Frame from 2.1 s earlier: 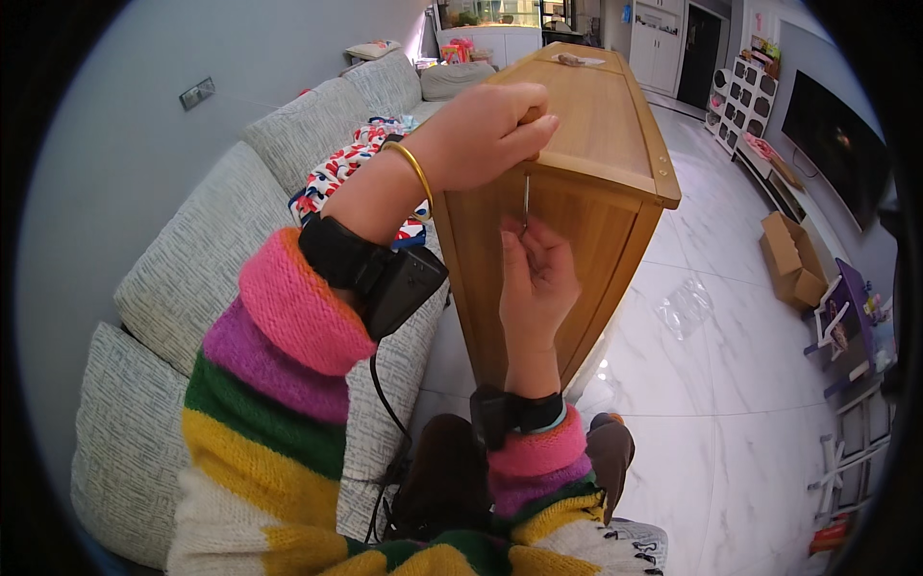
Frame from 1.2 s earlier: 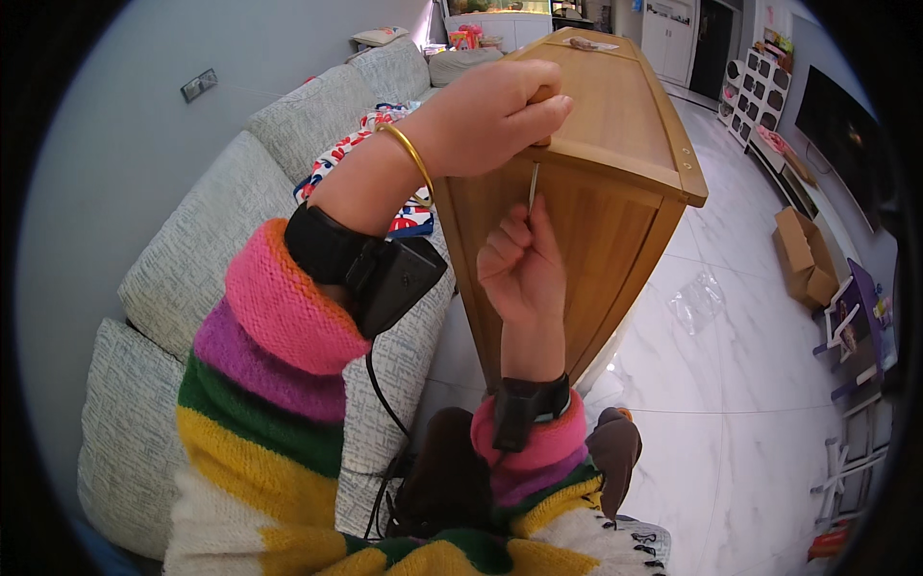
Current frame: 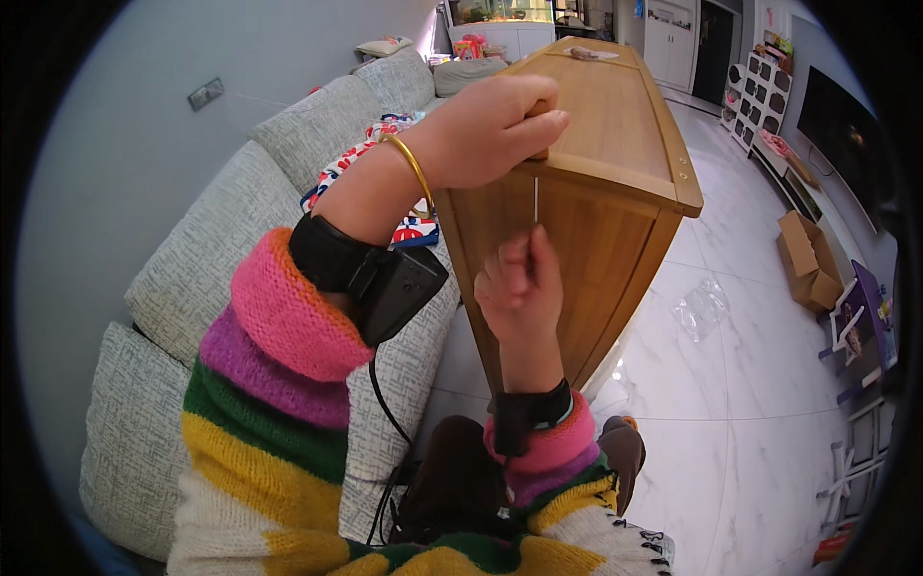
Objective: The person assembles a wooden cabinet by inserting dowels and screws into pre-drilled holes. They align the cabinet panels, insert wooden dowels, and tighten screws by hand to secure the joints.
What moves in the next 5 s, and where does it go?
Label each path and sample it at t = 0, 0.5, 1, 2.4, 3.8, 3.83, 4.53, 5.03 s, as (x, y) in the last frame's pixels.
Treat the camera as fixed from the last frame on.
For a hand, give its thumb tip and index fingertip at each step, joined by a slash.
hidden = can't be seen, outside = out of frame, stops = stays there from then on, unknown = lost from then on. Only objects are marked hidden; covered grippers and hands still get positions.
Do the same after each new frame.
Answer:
wooden knob peg: (538, 124) (551, 126) (533, 117) (542, 120) (541, 128) (543, 128) (561, 120) (533, 129)
left hand: (564, 120)/(533, 128) (565, 136)/(538, 118) (568, 124)/(508, 125) (565, 117)/(526, 135) (567, 117)/(528, 136) (569, 117)/(529, 135) (576, 118)/(538, 135) (559, 115)/(517, 136)
right hand: (545, 225)/(516, 249) (541, 219)/(519, 228) (506, 237)/(526, 225) (545, 207)/(514, 219) (527, 221)/(501, 219) (531, 221)/(500, 224) (518, 232)/(528, 226) (522, 240)/(539, 226)

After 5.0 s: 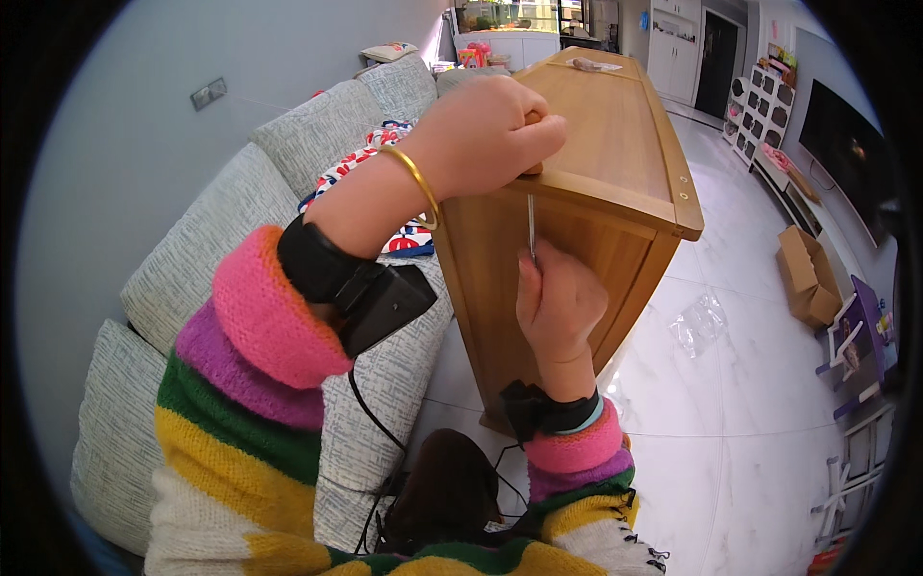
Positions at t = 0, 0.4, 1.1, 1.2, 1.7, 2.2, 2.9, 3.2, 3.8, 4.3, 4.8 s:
metal hex key: (531, 226) (528, 225) (515, 223) (502, 218) (492, 205) (497, 207) (484, 218) (506, 201) hidden hidden hidden
wooden knob peg: (532, 140) (529, 141) (525, 140) (524, 136) (515, 132) (532, 134) (526, 142) (534, 139) (528, 133) stops
left hand: (558, 126)/(513, 146) (553, 118)/(510, 143) (549, 111)/(506, 140) (543, 108)/(499, 137) (516, 86)/(476, 118) (533, 90)/(498, 124) (517, 107)/(494, 137) (509, 74)/(536, 107) (442, 441)/(449, 417) (459, 490)/(464, 461) (460, 488)/(464, 461)
right hand: (515, 255)/(533, 241) (539, 246)/(526, 244) (548, 242)/(508, 240) (529, 234)/(499, 240) (511, 227)/(486, 248) (513, 229)/(490, 246) (474, 253)/(486, 235) (507, 216)/(495, 214) (573, 455)/(571, 459) (546, 473)/(546, 480) (541, 471)/(544, 482)

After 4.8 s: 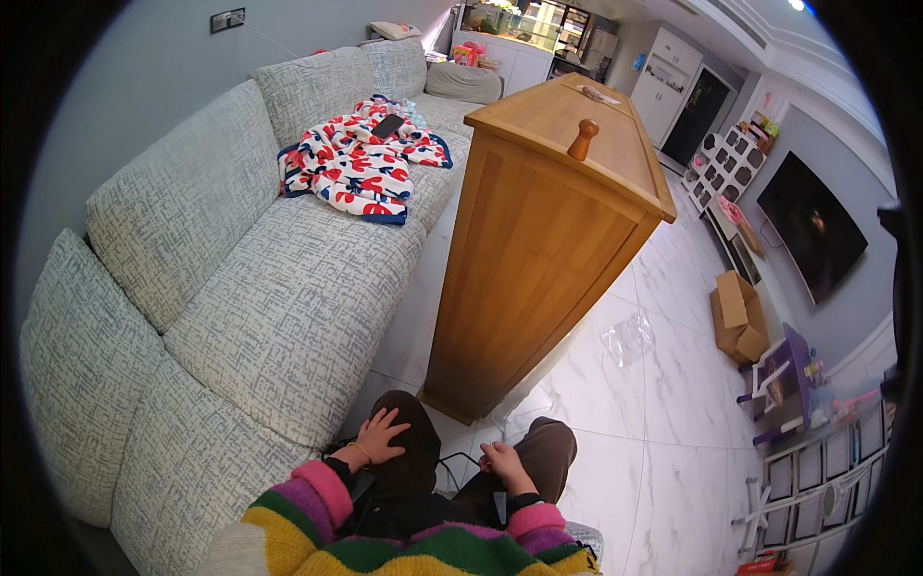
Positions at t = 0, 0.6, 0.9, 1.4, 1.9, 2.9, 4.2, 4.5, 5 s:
wooden cabinet: (548, 238) (548, 238) (548, 238) (548, 238) (548, 238) (578, 169) (652, 89) (660, 96) (609, 138)
right hand: (481, 443)/(482, 455) (478, 443)/(481, 455) (478, 443)/(481, 454) (578, 402)/(564, 408) (655, 287)/(656, 262) (601, 289)/(583, 216) (685, 87)/(665, 69) (705, 116)/(680, 96) (618, 104)/(615, 108)

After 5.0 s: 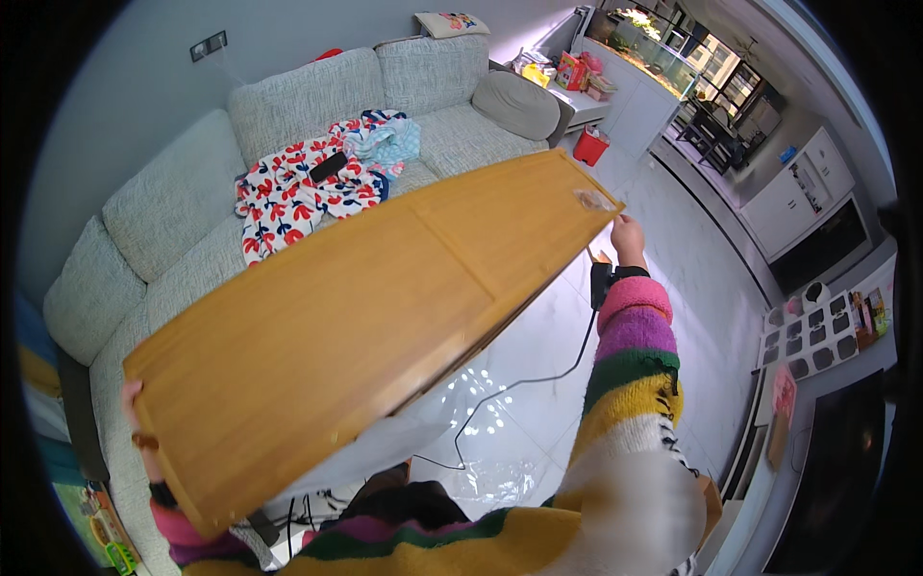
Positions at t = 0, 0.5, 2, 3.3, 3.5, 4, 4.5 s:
wooden cabinet: (382, 317) (374, 339) (488, 243) (528, 255) (534, 267) (496, 302) (406, 260)
small plastic bag of hardware: (594, 200) (584, 181) (733, 230) (752, 234) (725, 243) (710, 277) (697, 303)
left hand: (138, 403)/(150, 381) (133, 399)/(145, 376) (592, 115)/(571, 116) (642, 140)/(633, 152) (642, 146)/(633, 157) (620, 182)/(598, 179) (484, 214)/(473, 194)
right hand: (615, 213)/(615, 215) (613, 198)/(617, 202) (754, 200)/(729, 163) (670, 237)/(677, 237) (663, 258)/(667, 261) (631, 290)/(632, 288) (628, 296)/(635, 296)

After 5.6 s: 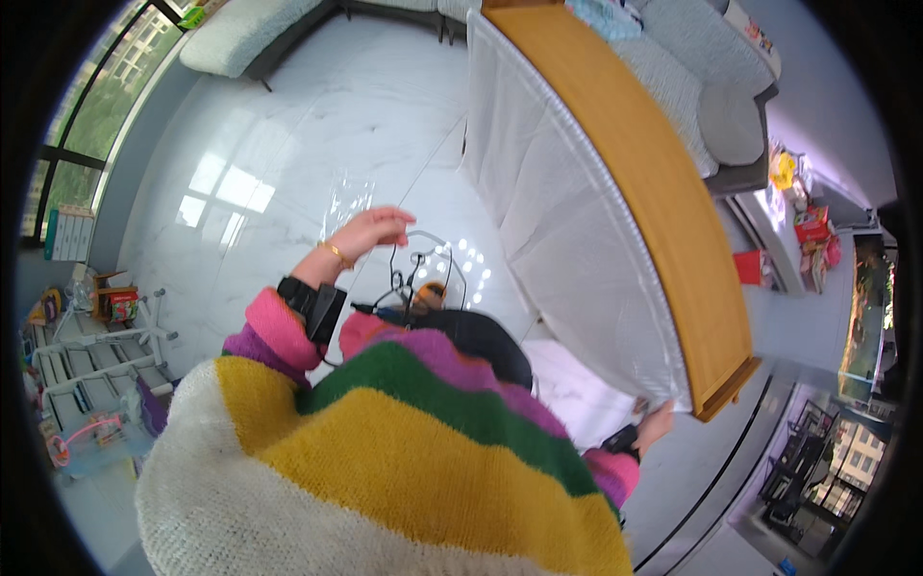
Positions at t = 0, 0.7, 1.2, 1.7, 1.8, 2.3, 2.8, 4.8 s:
wooden cabinet: (620, 209) (620, 209) (620, 209) (620, 209) (620, 209) (579, 228) (611, 226) (695, 342)
small plastic bag of hardware: (642, 408) (604, 395) (562, 116) (518, 56) (510, 70) (472, 93) (498, 68) (776, 480)
left hand: (402, 225)/(414, 223) (393, 189)/(403, 187) (333, 123)/(342, 124) (373, 65)/(383, 66) (398, 51)/(407, 52) (478, 38)/(499, 33) (514, 30)/(529, 23) (804, 534)/(814, 525)
right hand: (669, 401)/(652, 412) (615, 364)/(612, 373) (556, 95)/(561, 99) (510, 35)/(530, 46) (500, 49)/(520, 61) (519, 92)/(491, 95) (541, 69)/(531, 73) (781, 503)/(787, 485)

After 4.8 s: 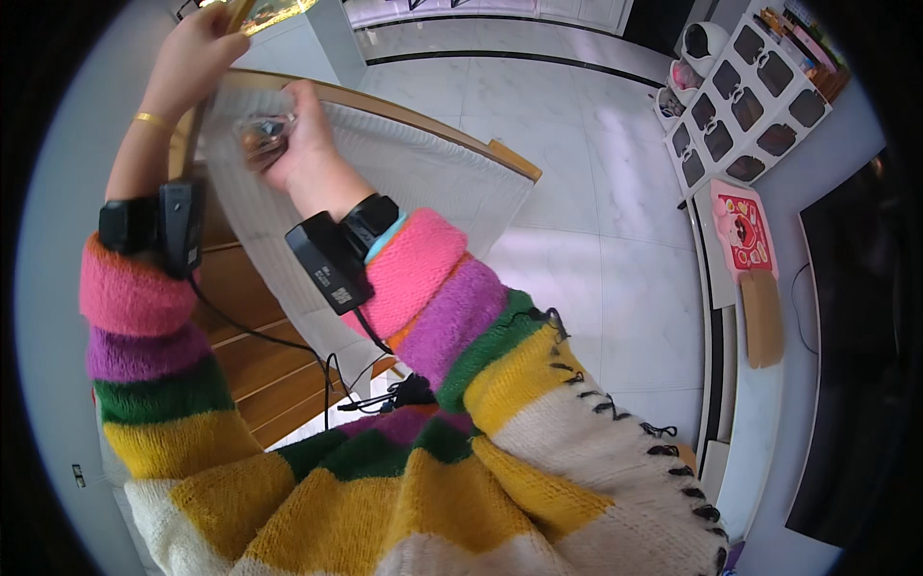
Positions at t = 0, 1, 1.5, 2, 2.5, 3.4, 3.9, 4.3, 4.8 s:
wooden cabinet: (310, 245) (411, 91) (389, 108) (401, 143) (315, 174) stops
small plastic bag of hardware: (264, 137) (468, 94) (529, 94) (566, 104) (582, 107) (308, 103) (312, 94) (321, 92) (317, 107)
left hand: (240, 31)/(228, 28) (555, 43)/(552, 38) (557, 50)/(558, 34) (460, 82)/(459, 53) (438, 93)/(437, 83) (289, 104)/(302, 114) (309, 100)/(310, 100) (312, 103)/(301, 108) (295, 102)/(304, 108)
right hand: (286, 85)/(260, 109) (522, 64)/(498, 56) (540, 72)/(513, 73) (545, 82)/(546, 94) (569, 85)/(567, 99) (323, 74)/(324, 77) (315, 70)/(325, 76) (323, 79)/(326, 76) (309, 96)/(317, 91)

